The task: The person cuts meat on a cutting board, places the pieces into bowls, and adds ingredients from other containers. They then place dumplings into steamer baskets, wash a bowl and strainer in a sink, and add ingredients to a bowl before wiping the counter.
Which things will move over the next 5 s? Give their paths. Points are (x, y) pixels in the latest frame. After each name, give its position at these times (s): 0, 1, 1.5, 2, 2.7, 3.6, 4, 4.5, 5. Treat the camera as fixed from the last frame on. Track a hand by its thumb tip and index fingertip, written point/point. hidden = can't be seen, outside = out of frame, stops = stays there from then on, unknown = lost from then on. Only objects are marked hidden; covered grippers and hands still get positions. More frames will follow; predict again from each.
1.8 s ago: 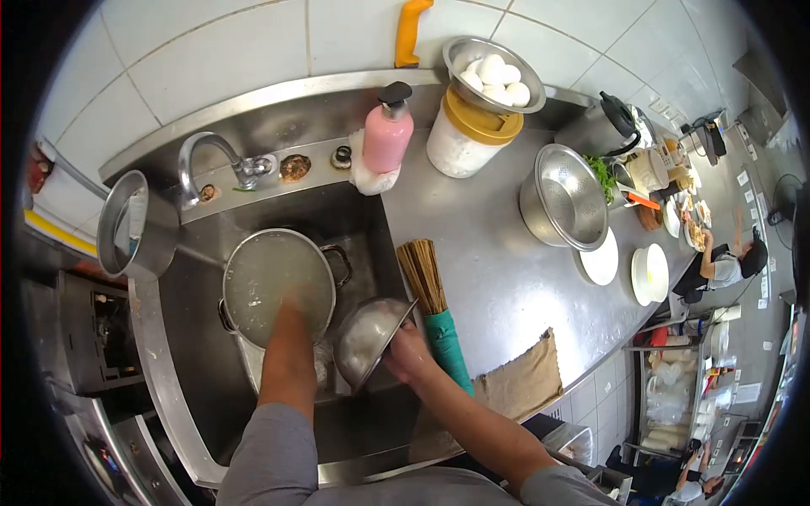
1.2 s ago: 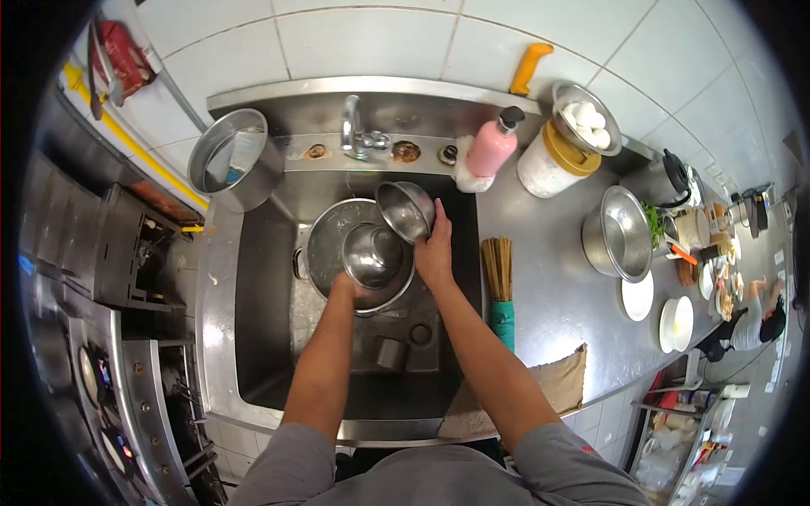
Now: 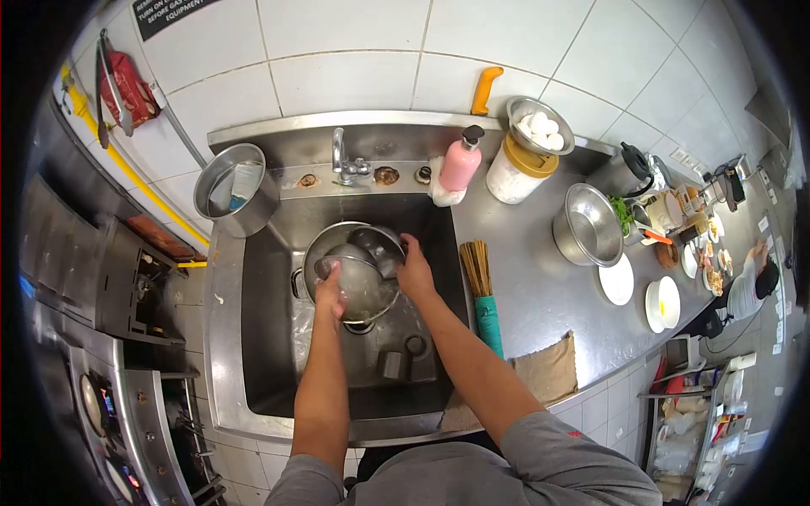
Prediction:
small steel bowl: (353, 283) (365, 281) (356, 264) (349, 312) (662, 386) outside outside outside outside
left hand: (337, 263)/(340, 264) (347, 286)/(349, 275) (336, 273)/(338, 257) (346, 311)/(337, 303) (647, 385)/(650, 371) (663, 502)/outside outside outside outside
right hand: (398, 258)/(407, 230) (351, 286)/(354, 287) (361, 253)/(370, 248) (400, 318)/(389, 286) (670, 397)/(677, 391) outside outside outside outside

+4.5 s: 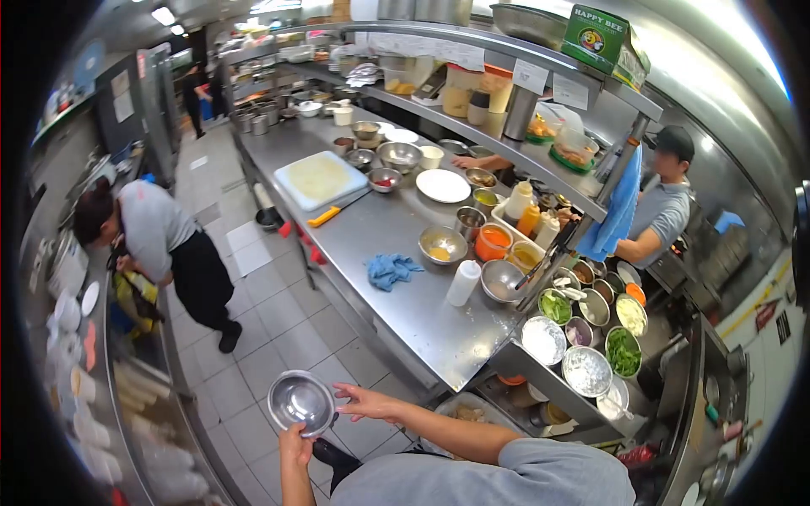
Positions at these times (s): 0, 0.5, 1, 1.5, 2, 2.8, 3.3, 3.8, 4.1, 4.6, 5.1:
small steel bowl: (301, 404) (238, 365) (229, 326) (231, 279) (247, 270) (246, 274) (310, 270) (327, 235) (297, 251) (215, 283) (216, 269)
blue cleaning cloth: (391, 269) (391, 269) (385, 253) (337, 244) (427, 338) (380, 257) stops
left hand: (303, 424)/(300, 412) (232, 380)/(235, 377) (219, 337)/(225, 337) (221, 288)/(228, 286) (233, 276)/(242, 276) (232, 280)/(242, 276) (231, 273)/(238, 276) (209, 296)/(218, 301) (206, 304)/(206, 310) (198, 276)/(209, 279) (203, 265)/(214, 272)
right hand: (340, 406)/(337, 385) (363, 293)/(376, 282) (362, 249)/(382, 240) (327, 249)/(330, 236) (406, 306)/(420, 311) (248, 278)/(259, 277) (311, 281)/(314, 282) (325, 251)/(325, 254) (295, 266)/(296, 268) (225, 287)/(230, 283) (215, 267)/(229, 265)

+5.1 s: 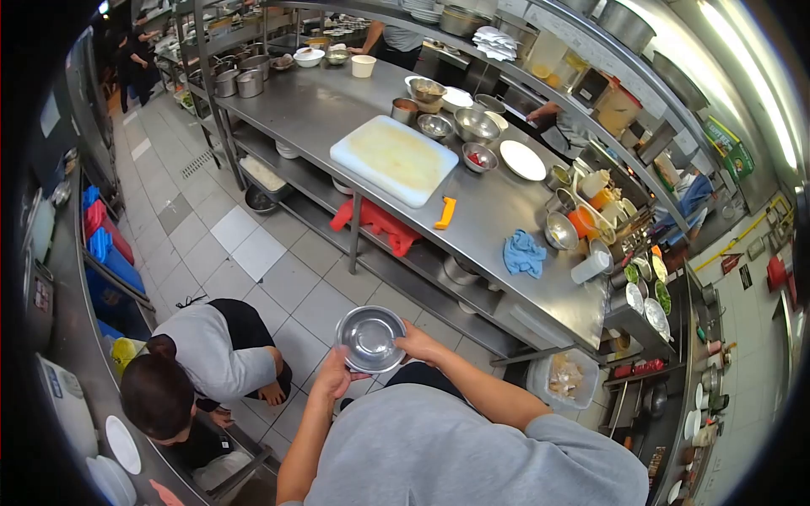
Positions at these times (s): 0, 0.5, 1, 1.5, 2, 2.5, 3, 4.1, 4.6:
small steel bowl: (372, 339) (340, 317) (294, 299) (217, 262) (201, 190) (199, 142) (257, 111) (284, 99) (284, 99)
blue cleaning cloth: (524, 253) (519, 252) (429, 156) (323, 137) (300, 110) (305, 87) (340, 113) (344, 121) (344, 121)
left hand: (341, 342)/(355, 340) (334, 338)/(330, 328) (298, 324)/(289, 318) (225, 290)/(223, 288) (197, 215)/(196, 217) (191, 165)/(192, 166) (244, 118)/(250, 117) (231, 161)/(239, 166) (244, 158)/(252, 161)
right hand: (389, 342)/(389, 325) (511, 243)/(527, 234) (433, 139)/(427, 143) (325, 132)/(342, 119) (285, 118)/(296, 110) (302, 91)/(306, 87) (310, 125)/(321, 118) (249, 204)/(248, 212) (259, 187)/(261, 194)

